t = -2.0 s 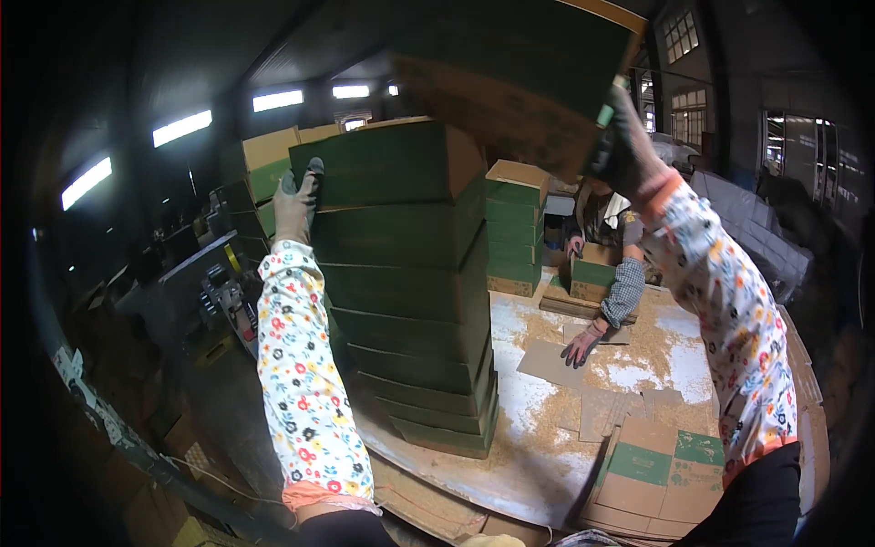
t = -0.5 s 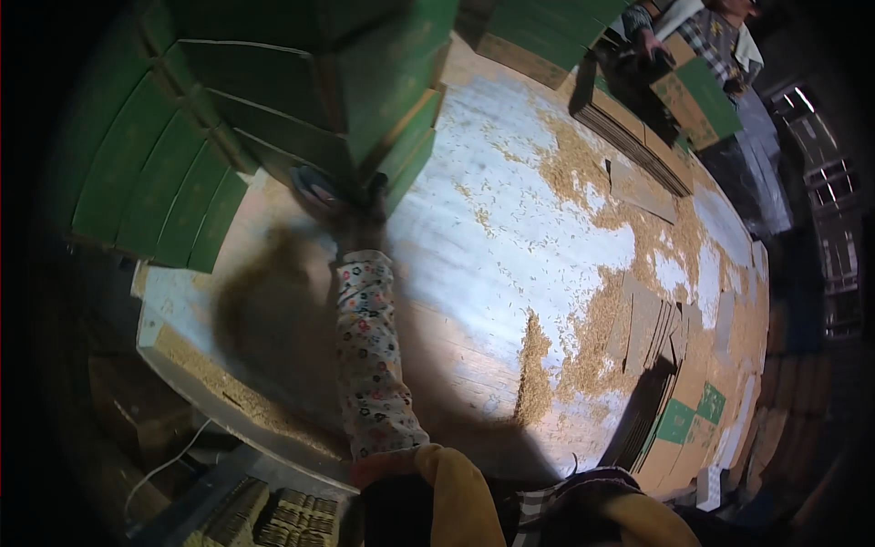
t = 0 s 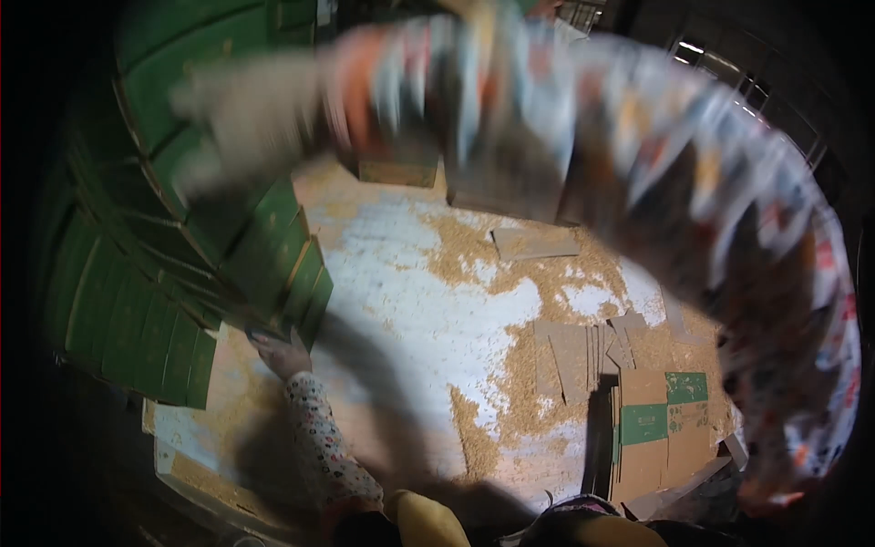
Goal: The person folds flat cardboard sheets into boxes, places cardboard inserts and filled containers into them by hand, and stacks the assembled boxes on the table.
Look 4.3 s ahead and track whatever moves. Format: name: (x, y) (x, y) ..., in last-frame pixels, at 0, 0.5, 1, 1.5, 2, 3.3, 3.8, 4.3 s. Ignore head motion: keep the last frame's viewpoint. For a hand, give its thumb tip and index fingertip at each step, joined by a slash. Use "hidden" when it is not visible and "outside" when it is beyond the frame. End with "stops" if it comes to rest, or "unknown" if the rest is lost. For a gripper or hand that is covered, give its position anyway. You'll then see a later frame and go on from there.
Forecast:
tall stack of green boxes: (230, 212) (264, 172) stops
green and brown cardboard box: (663, 424) (663, 424) (664, 426) (747, 410) (734, 402) (729, 419) (670, 418) (671, 424)
left hand: (294, 325)/(259, 333) (521, 496)/(504, 494) (628, 445)/(580, 440) (728, 424)/(712, 420) (724, 379)/(702, 387) (693, 461)/(711, 434) (673, 387)/(678, 368) (690, 389)/(688, 373)
right hand: (287, 272)/(275, 241) (665, 512)/(662, 499) (696, 452)/(703, 439) (774, 389)/(782, 382) (771, 384)/(776, 370) (771, 387)/(751, 381) (727, 409)/(716, 405) (761, 432)/(757, 425)

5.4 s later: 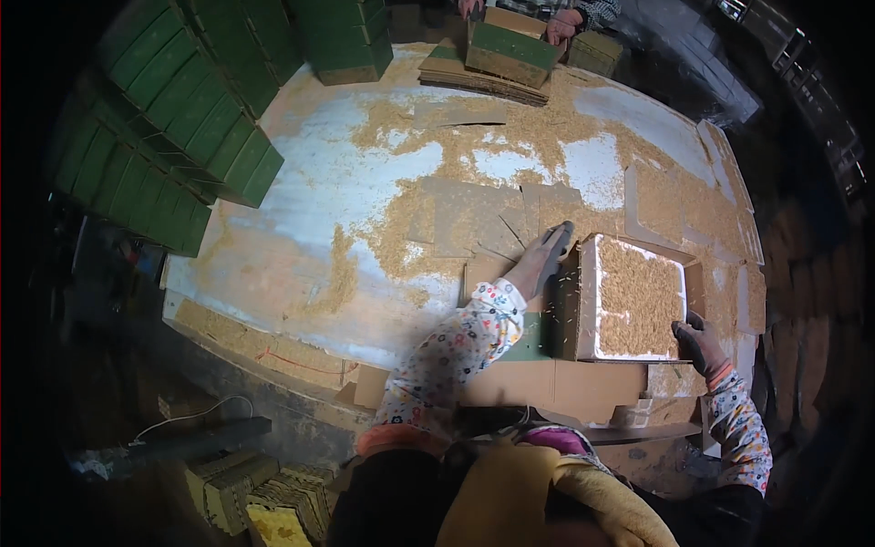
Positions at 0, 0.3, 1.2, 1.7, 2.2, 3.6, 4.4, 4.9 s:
green and brown cardboard box: (622, 301) (623, 323) (638, 307) (618, 300) (584, 307) (326, 275) stops
green and brown cardboard box: hidden hidden hidden (499, 327) (499, 327) (623, 358) (609, 320) (589, 353)
white foam tray filled with husks: (636, 301) (637, 328) hidden hidden hidden hidden hidden hidden
flat cardboard insert: (458, 226) (464, 217) (641, 307) (625, 306) (602, 285) (320, 279) stops
left hand: (555, 230)/(555, 226) (471, 230)/(451, 228) (595, 324)/(590, 304) (579, 308)/(537, 296) (314, 309)/(291, 321) (547, 404)/(542, 345) (607, 373)/(578, 352) (575, 317)/(521, 263)
right hand: (677, 330)/(676, 319) (680, 329)/(685, 318) (629, 343)/(636, 299) (654, 306)/(647, 297) (655, 326)/(628, 322) (733, 345)/(732, 336) (657, 273)/(676, 243) (628, 368)/(634, 323)

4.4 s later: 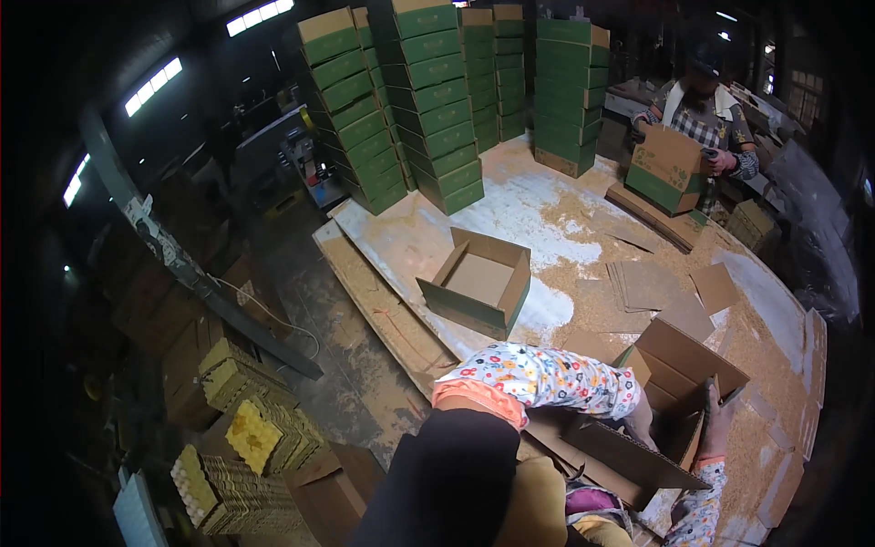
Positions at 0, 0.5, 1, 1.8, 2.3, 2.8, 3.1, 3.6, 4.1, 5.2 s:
green and brown cardboard box: (479, 283) (479, 283) (479, 283) (479, 283) (479, 283) (479, 283) (479, 283) (479, 283) (479, 283) (475, 301)
green and brown cardboard box: (663, 408) (638, 415) (667, 405) (619, 384) (623, 396) (666, 443) (670, 424) (682, 409) (690, 405) (586, 312)
white foam tray filled with husks: hidden hidden hidden (778, 490) (763, 472) (709, 403) (687, 433) (682, 410) hidden hidden
flat cardboard insert: (688, 317) (688, 317) (688, 317) (688, 317) (688, 317) (688, 317) (679, 342) (691, 313) (686, 405) (597, 318)
left hand: (641, 449)/(627, 429) (641, 385)/(623, 330) (569, 398)/(592, 389) (604, 330)/(609, 316) (605, 330)/(608, 309) (674, 332)/(685, 342) (662, 344)/(661, 339) (679, 325)/(681, 312) (649, 431)/(661, 410) (401, 284)/(422, 289)
right hand: (714, 389)/(739, 376) (659, 451)/(681, 413) (713, 430)/(709, 425) (772, 509)/(760, 527) (739, 509)/(752, 507) (734, 451)/(737, 436) (715, 473)/(713, 466) (722, 441)/(735, 432) (676, 442)/(697, 422) (635, 346)/(626, 345)

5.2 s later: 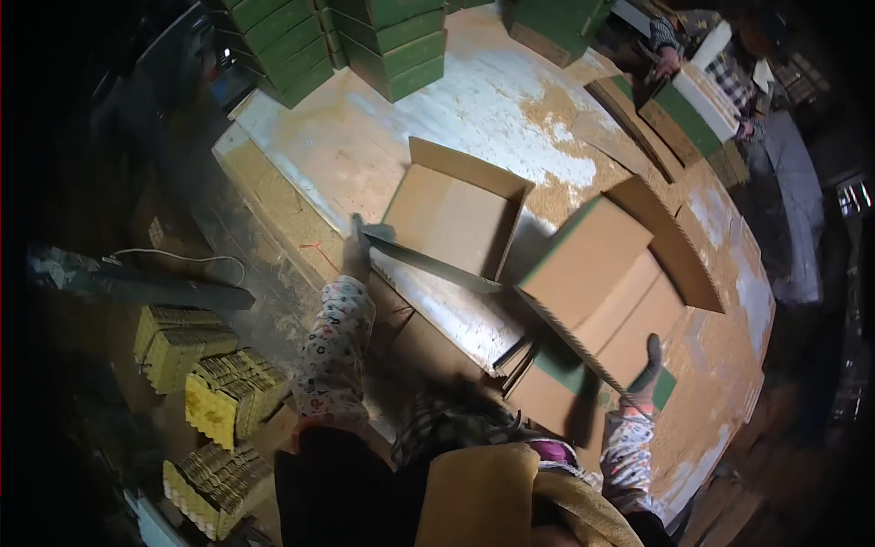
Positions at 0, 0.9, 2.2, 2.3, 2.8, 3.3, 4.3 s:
green and brown cardboard box: (448, 222) (473, 233) stops
green and brown cardboard box: (615, 294) (472, 195) stops
green and brown cardboard box: (561, 383) (619, 403) (678, 405) (672, 401) (654, 400) (654, 391) (643, 392)
flat cardboard insert: (629, 308) (462, 187) stops
left hand: (349, 213)/(379, 215) (563, 409)/(568, 356) (641, 436)/(656, 398) (650, 395)/(657, 348) (652, 373)/(636, 339) (642, 343)/(649, 304) (636, 332)/(642, 301)
right hand: (655, 340)/(640, 325) (654, 463)/(655, 456) (688, 386)/(712, 382) (696, 401)/(706, 382) (661, 425)/(676, 413) (680, 383)/(686, 374) (705, 402)/(710, 389)

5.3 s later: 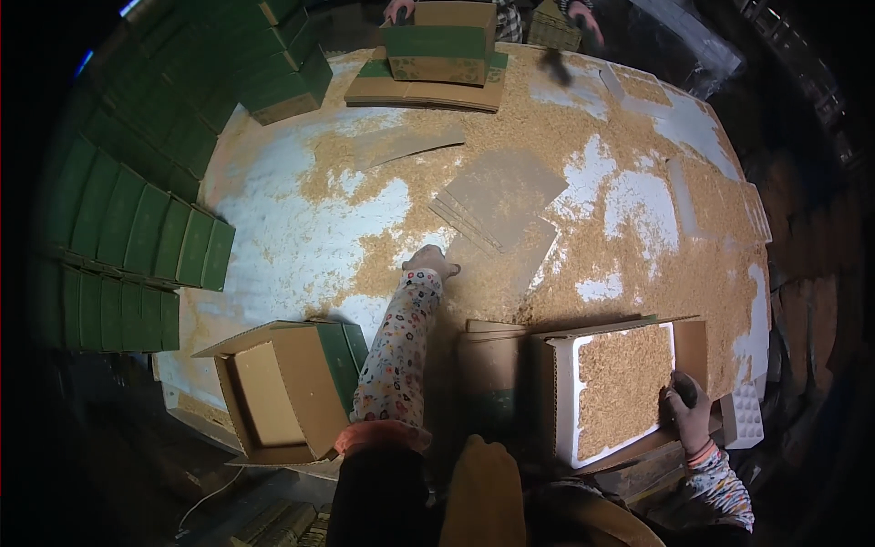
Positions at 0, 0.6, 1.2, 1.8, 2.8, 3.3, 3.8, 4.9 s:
green and brown cardboard box: (615, 394) (623, 397) (621, 388) (629, 402) (610, 374) (586, 358) (307, 354) (235, 368)
green and brown cardboard box: hidden (500, 375) (500, 375) (500, 375) (500, 375) (500, 375) (500, 375) (538, 293)
white foam tray filled with husks: (619, 391) (617, 388) (619, 394) (634, 413) hidden hidden hidden hidden
flat cardboard insert: (495, 271) (515, 270) (467, 314) (604, 223) (663, 410) (604, 390) (309, 433) hidden
left hand: (449, 265)/(427, 249) (483, 272)/(460, 263) (436, 225)/(429, 207) (506, 270)/(514, 221) (573, 390)/(583, 363) (507, 370)/(500, 353) (248, 436)/(255, 413) (513, 388)/(491, 393)
right hand: (671, 394)/(676, 375) (669, 389)/(679, 373) (661, 381)/(668, 361) (671, 400)/(679, 377) (682, 348)/(676, 320) (647, 364)/(630, 347) (411, 372)/(399, 351) (730, 371)/(738, 351)

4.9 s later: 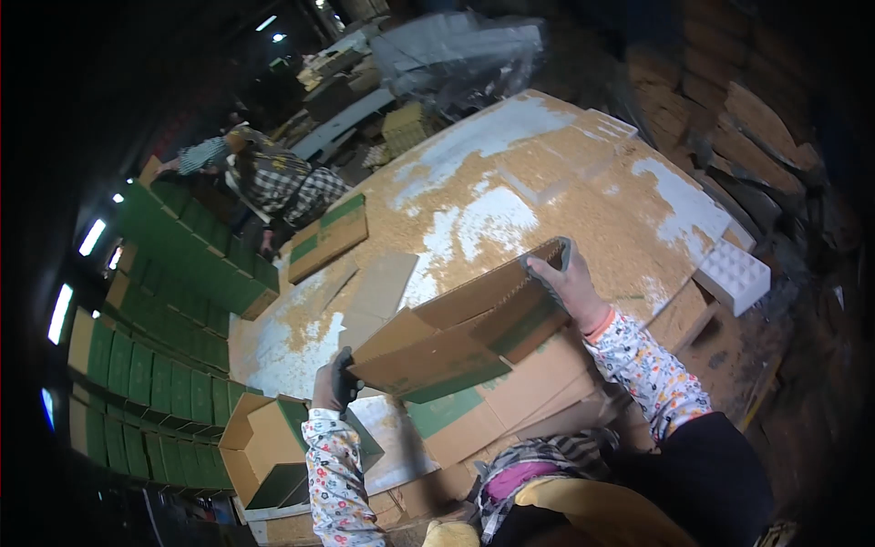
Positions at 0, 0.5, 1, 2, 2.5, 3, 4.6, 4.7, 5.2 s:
green and brown cardboard box: (458, 325) (471, 337) (470, 352) (470, 377) (472, 378) (466, 331) (480, 326) (490, 319) (447, 339)
white foam tray filled with husks: (536, 171) (536, 171) (536, 171) (540, 172) (527, 232) (508, 248) hidden hidden hidden
flat cardboard insert: (368, 360) (368, 360) (368, 360) (368, 360) (368, 360) (368, 360) (503, 327) (499, 331) (452, 327)
left hand: (363, 359)/(368, 372) (467, 376)/(441, 344) (433, 366)/(431, 355) (420, 368)/(397, 366) (411, 380)/(398, 370) (415, 325)/(418, 315) (475, 350)/(469, 336) (439, 350)/(422, 353) (371, 421)/(356, 413)
right hand: (534, 266)/(550, 247) (507, 289)/(511, 265) (537, 327)/(536, 300) (554, 190)/(559, 204) (560, 239)/(571, 241) (582, 259)/(563, 231) (509, 301)/(502, 291) (535, 276)/(531, 263) (505, 308)/(491, 303)

